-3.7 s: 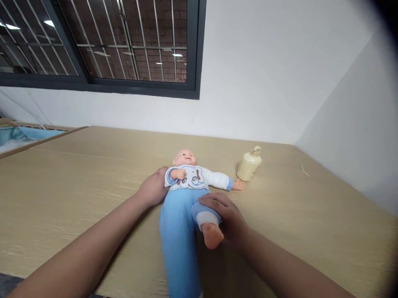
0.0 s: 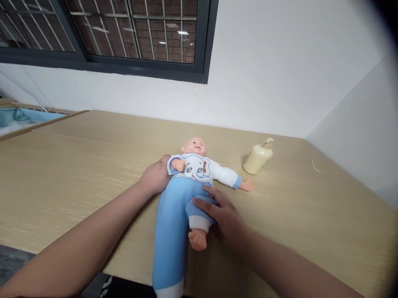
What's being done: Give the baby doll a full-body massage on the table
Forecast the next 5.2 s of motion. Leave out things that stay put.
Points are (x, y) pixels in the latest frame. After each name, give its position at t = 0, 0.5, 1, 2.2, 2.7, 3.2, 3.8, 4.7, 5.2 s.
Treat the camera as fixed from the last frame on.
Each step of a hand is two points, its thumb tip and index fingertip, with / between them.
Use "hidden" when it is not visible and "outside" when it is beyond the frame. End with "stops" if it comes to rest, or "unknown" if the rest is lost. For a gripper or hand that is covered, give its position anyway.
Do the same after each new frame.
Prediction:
baby doll in blue overalls: (190, 188) (190, 185) (190, 185) (211, 185) (201, 189) (199, 188) (202, 185) (204, 189) (203, 194)
left hand: (183, 172)/(176, 166) (173, 164)/(170, 161) (181, 175)/(179, 173) (194, 185)/(197, 161) unknown
right hand: (204, 217)/(195, 201) (212, 241)/(194, 227) (209, 246)/(201, 214) (226, 211)/(223, 181) (221, 227)/(229, 183) (211, 230)/(214, 197) (212, 226)/(205, 190) (215, 213)/(213, 196) (211, 216)/(205, 209)

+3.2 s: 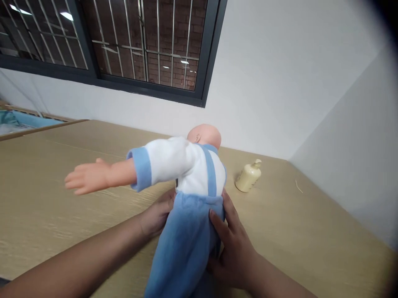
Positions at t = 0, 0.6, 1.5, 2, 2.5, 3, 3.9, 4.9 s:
baby doll in blue overalls: (196, 203) (198, 200) (200, 205) (198, 209) (199, 206) (200, 215) stops
right hand: (205, 248)/(211, 211) (206, 244)/(201, 205) (209, 229)/(208, 212) (205, 232)/(199, 225) (208, 230)/(205, 206) (205, 229)/(202, 223) (204, 226)/(201, 213) (209, 225)/(204, 208)

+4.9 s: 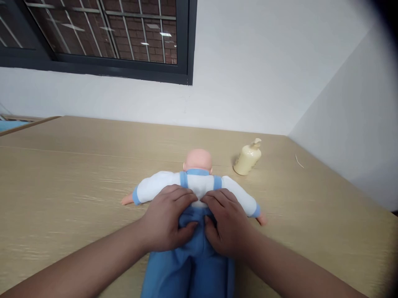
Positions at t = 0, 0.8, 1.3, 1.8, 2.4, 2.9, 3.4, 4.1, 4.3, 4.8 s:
left hand: (192, 223)/(200, 199) (193, 221)/(199, 191) (191, 219)/(196, 192) (190, 222)/(195, 189) (190, 218)/(192, 184) (177, 208)/(163, 221) (167, 206)/(170, 203) (170, 195)/(168, 202) (168, 191)/(170, 194) (177, 199)/(175, 193)
right hand: (208, 220)/(200, 202) (208, 217)/(202, 191) (207, 218)/(202, 195) (205, 220)/(205, 183) (206, 217)/(207, 185) (215, 207)/(225, 214) (227, 208)/(220, 200) (226, 202)/(224, 204) (226, 198)/(225, 200) (218, 204)/(216, 195)

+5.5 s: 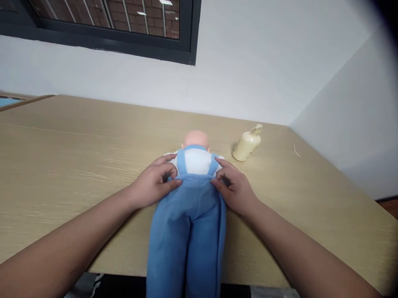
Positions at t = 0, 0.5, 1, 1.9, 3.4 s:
left hand: (181, 181)/(173, 181) (183, 188)/(175, 186) (181, 197)/(172, 193) (180, 171)/(174, 178) (181, 191)/(174, 194)
right hand: (214, 181)/(217, 181) (210, 191)/(218, 189) (208, 200)/(216, 194) (215, 174)/(216, 179) (210, 185)/(216, 163)

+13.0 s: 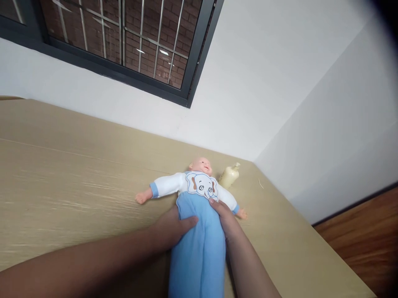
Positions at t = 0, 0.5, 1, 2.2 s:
baby doll in blue overalls: (200, 207) (196, 211) (190, 215) (184, 208)

